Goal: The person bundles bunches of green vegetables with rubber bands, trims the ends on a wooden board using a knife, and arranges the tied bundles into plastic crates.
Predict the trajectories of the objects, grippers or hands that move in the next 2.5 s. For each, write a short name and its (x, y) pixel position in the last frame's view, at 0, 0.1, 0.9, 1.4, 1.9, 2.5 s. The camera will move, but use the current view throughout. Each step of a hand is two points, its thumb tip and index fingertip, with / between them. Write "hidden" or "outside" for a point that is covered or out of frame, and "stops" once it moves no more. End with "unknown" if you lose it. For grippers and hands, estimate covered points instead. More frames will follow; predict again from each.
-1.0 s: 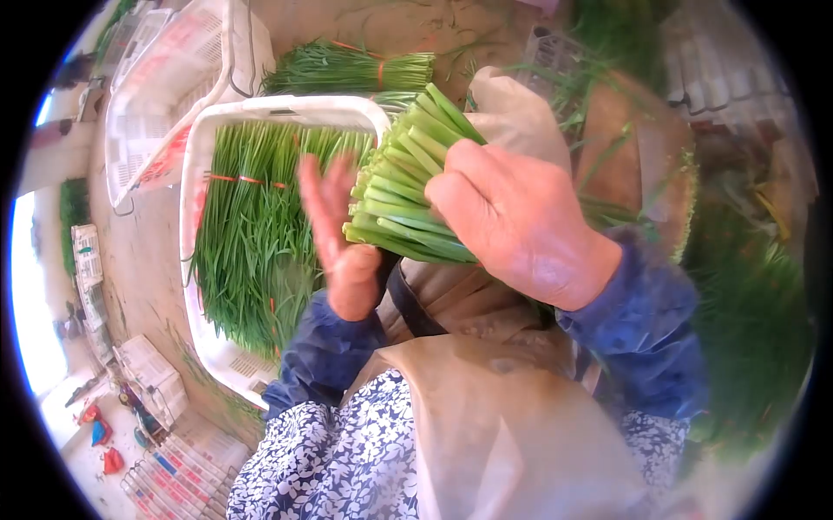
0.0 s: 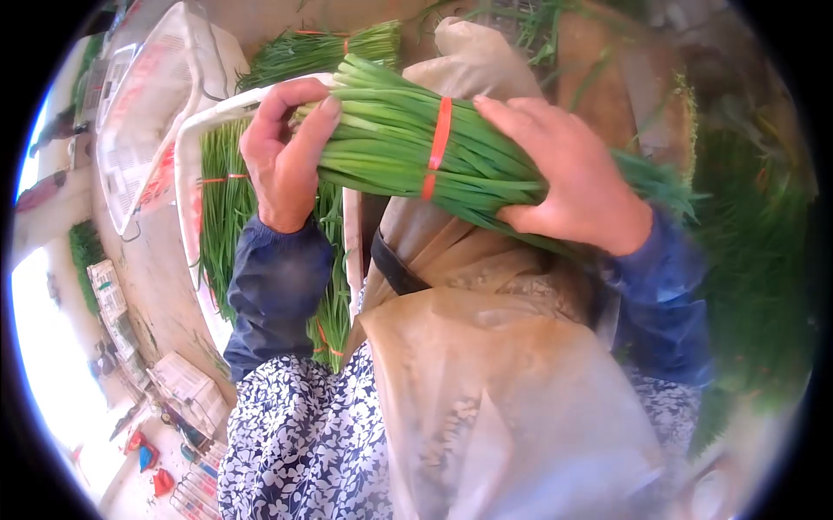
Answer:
bunch of green chives tied with a red band: (475, 156) (472, 172) (444, 223) (448, 224) (461, 228) (439, 232)
left hand: (328, 105)/(324, 93) (302, 118)/(299, 104) (372, 235)/(374, 216) (375, 237)/(377, 219) (332, 200)/(337, 198) (287, 32)/outside
right hand: (513, 200)/(485, 97) (522, 210)/(484, 98) (480, 219)/(463, 203) (535, 234)/(536, 227) (493, 213)/(489, 194) (471, 214)/(476, 206)

